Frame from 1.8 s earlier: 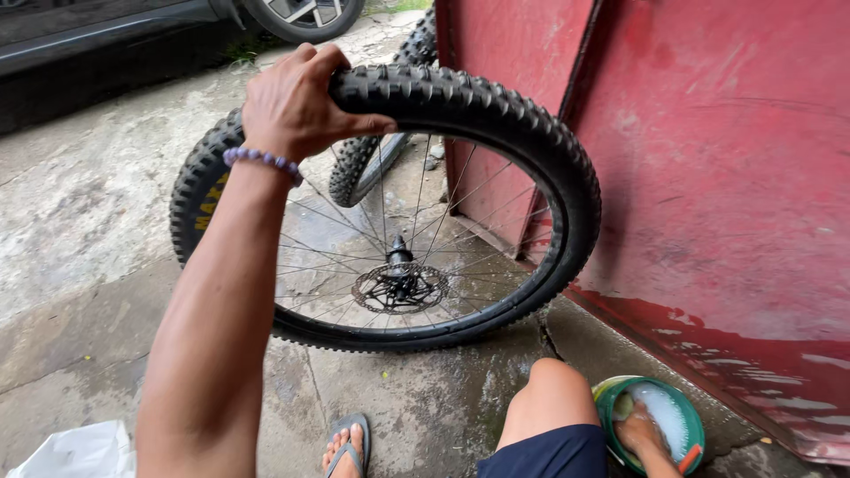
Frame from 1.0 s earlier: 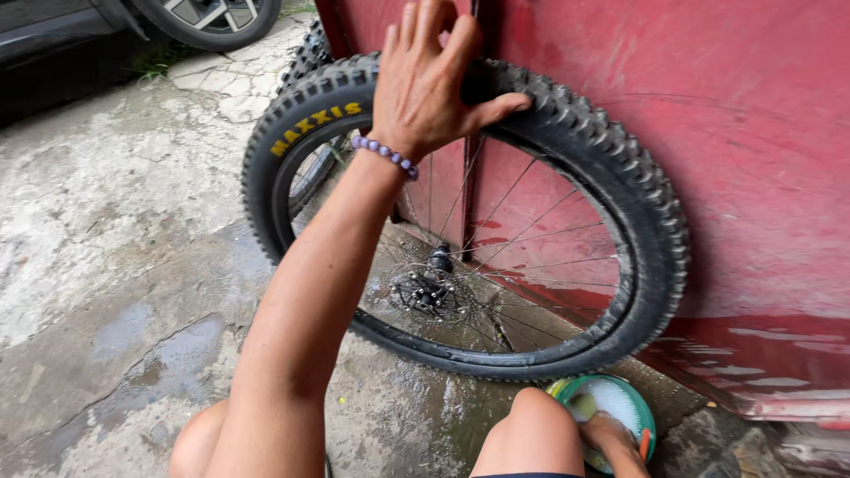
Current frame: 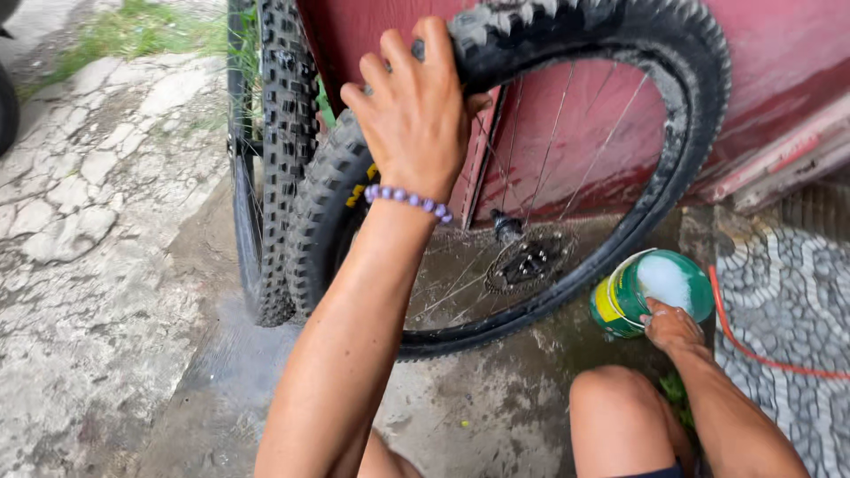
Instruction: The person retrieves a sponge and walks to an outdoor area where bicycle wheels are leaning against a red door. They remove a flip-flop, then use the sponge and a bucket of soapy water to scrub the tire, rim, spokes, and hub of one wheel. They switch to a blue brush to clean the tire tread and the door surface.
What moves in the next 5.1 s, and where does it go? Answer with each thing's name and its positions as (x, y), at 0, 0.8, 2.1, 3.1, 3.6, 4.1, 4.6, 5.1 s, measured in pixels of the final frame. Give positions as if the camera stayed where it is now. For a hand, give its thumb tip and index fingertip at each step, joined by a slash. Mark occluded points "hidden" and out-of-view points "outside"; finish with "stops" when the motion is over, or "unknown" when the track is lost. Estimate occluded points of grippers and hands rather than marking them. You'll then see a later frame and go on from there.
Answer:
Maxxis bicycle wheel with yellow lettering: (511, 206) (533, 194) (533, 195) (522, 195) stops
yellow-green sponge: hidden hidden (580, 235) (499, 303) (525, 274) (579, 238) (573, 227) (524, 239)
green and yellow bucket: (652, 293) (678, 342) stops
left hand: (479, 92)/(422, 30) (479, 79)/(435, 1) (435, 89)/(356, 74) (453, 242)/(467, 202) (450, 271)/(461, 220) (475, 278)/(475, 230) (465, 282)/(476, 230) (472, 285)/(491, 232)
right hand: (648, 321)/(645, 302) (618, 348)/(615, 337) (559, 248)/(586, 222) (504, 299)/(514, 264) (527, 283)/(537, 252) (572, 259)/(592, 233) (556, 251)/(567, 235) (527, 268)/(536, 254)

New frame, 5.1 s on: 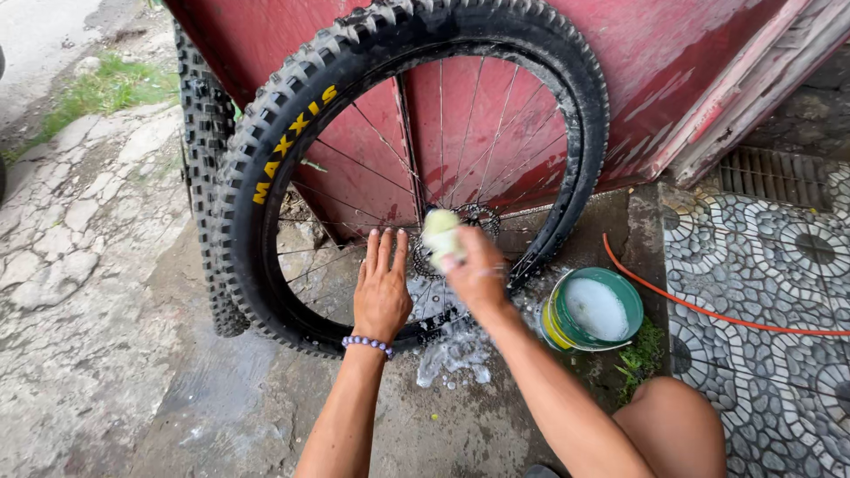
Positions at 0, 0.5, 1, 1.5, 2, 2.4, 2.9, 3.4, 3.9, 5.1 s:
yellow-green sponge: (442, 236) (589, 308) (505, 155) (464, 44) (454, 35) (565, 97) (500, 81) (488, 76) (493, 80) (521, 264)
left hand: (391, 281)/(399, 232) (286, 280)/(278, 266) (301, 200)/(242, 160) (295, 169)/(238, 119) (301, 167)/(246, 119) (302, 164)/(244, 128) (485, 215)/(485, 160) (483, 211)/(479, 179) (485, 210)/(481, 180) (492, 200)/(486, 174)
right hand: (450, 262)/(454, 248) (586, 309)/(579, 292) (501, 181)/(515, 147) (451, 70)/(466, 28) (450, 77)/(472, 33) (563, 116)/(577, 83) (515, 115)/(520, 88) (512, 110)/(512, 81) (497, 114)/(490, 92) (522, 266)/(534, 248)

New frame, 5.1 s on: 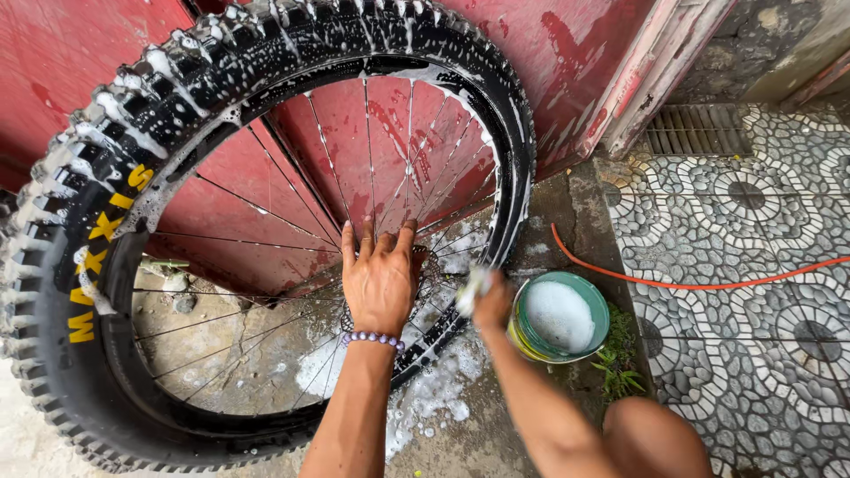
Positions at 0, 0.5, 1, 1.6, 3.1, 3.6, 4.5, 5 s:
yellow-green sponge: (473, 288) (470, 296) (456, 318) (306, 448) (59, 283) (48, 426) outside (316, 466)
left hand: (421, 248)/(409, 219) (423, 249)/(409, 220) (423, 254)/(411, 224) (418, 256)/(408, 228) (197, 472)/(172, 465) outside/(156, 464) outside/(213, 458) outside/(225, 463)
right hand: (475, 290)/(483, 269) (487, 277)/(492, 263) (470, 303)/(481, 289) (418, 385)/(427, 373) (112, 272)/(77, 243) (113, 426)/(44, 406) outside/(245, 464) (328, 463)/(297, 467)

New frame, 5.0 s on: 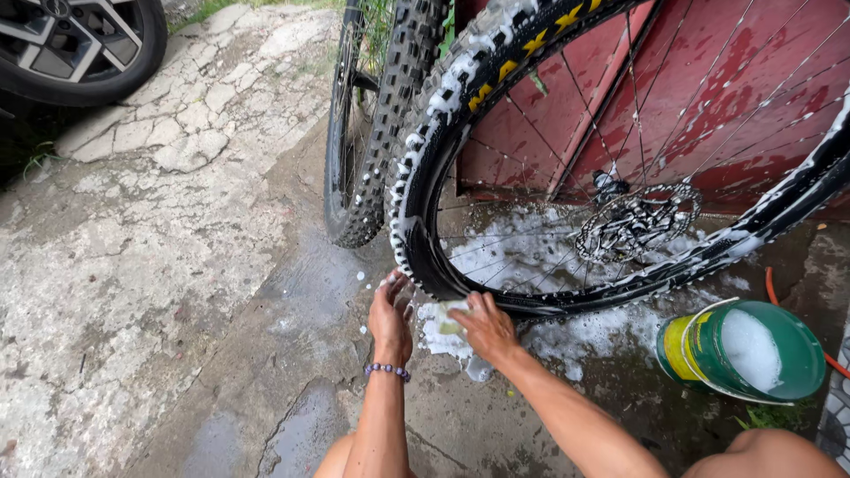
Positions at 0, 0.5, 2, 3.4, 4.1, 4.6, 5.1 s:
yellow-green sponge: (453, 319) (466, 314) (562, 302) hidden (611, 3) (607, 80) (635, 160)
left hand: (382, 287)/(399, 274) (385, 287)/(396, 272) (444, 292)/(409, 277) (421, 179)/(375, 153) (479, 163)/(415, 99) (470, 171)/(412, 104) (469, 170)/(405, 106)
right hand: (461, 323)/(441, 310) (477, 323)/(462, 301) (552, 312)/(564, 301) (709, 318)/(705, 315) (652, 72)/(648, 23) (633, 111)/(618, 107) (660, 159)/(664, 121)

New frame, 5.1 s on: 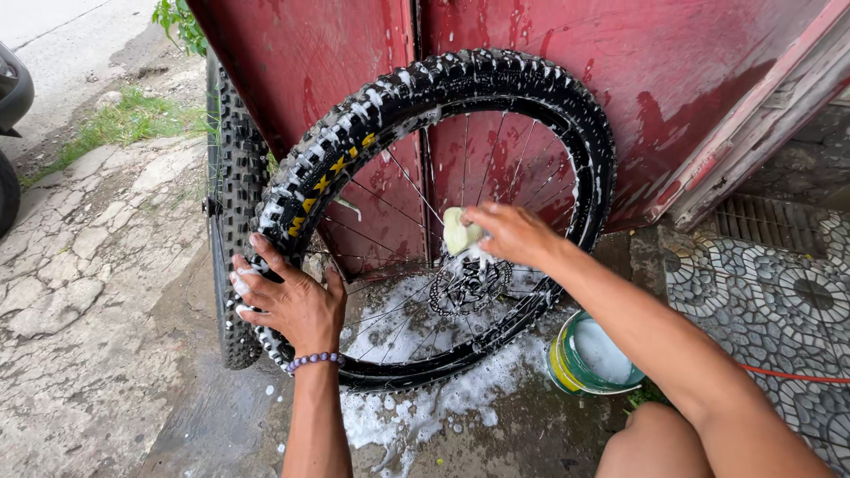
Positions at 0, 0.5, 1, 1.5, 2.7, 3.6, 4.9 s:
yellow-green sponge: (460, 230) (513, 154) (503, 232) (506, 227) (389, 256) (393, 303) (404, 353)
left hand: (332, 270)/(252, 240) (335, 269)/(252, 239) (333, 273)/(253, 239) (332, 271)/(251, 239) (308, 281)/(265, 238) (290, 310)/(259, 239) (298, 301)/(263, 239)
right hand: (477, 224)/(467, 198) (522, 190)/(509, 173) (529, 237)/(521, 217) (527, 240)/(521, 220) (401, 265)/(394, 249) (393, 319)/(401, 295) (412, 345)/(417, 330)

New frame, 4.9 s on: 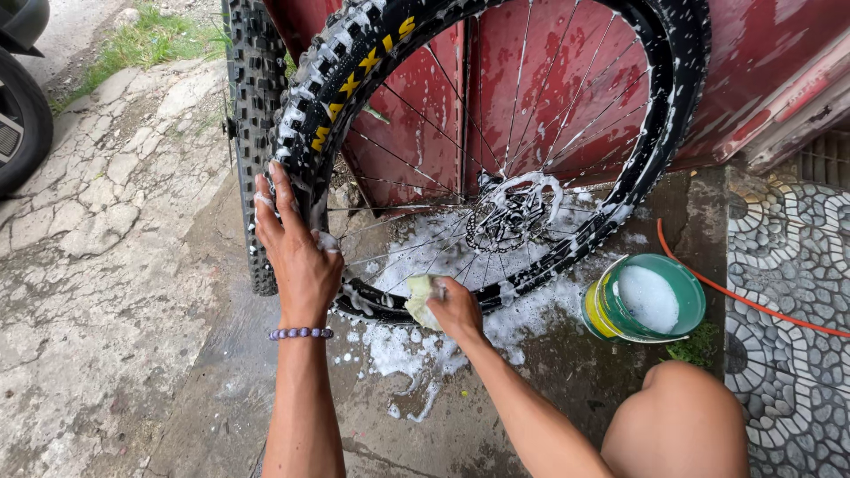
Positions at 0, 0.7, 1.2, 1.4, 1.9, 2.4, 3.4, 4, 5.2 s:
Maxxis bicycle wheel with yellow lettering: (485, 157) (485, 157) (485, 157) (485, 157) (485, 157) (485, 157) (485, 157) (485, 157) (538, 204)
yellow-green sponge: (424, 300) (399, 315) (650, 312) (610, 302) (505, 273) (456, 291) (492, 311) (647, 273) hidden
left hand: (312, 239)/(272, 167) (309, 245)/(264, 171) (420, 300)/(407, 258) (415, 281)/(409, 245) (460, 229)/(438, 186) (459, 232)/(441, 190) (456, 240)/(442, 194) (448, 116)/(441, 91) (540, 155)/(535, 93)
right hand: (432, 293)/(438, 278) (416, 312)/(407, 295) (654, 314)/(647, 294) (643, 321)/(645, 301) (499, 286)/(512, 268) (453, 316)/(461, 292) (501, 325)/(505, 305) (649, 284)/(652, 271) (568, 274)/(564, 269)

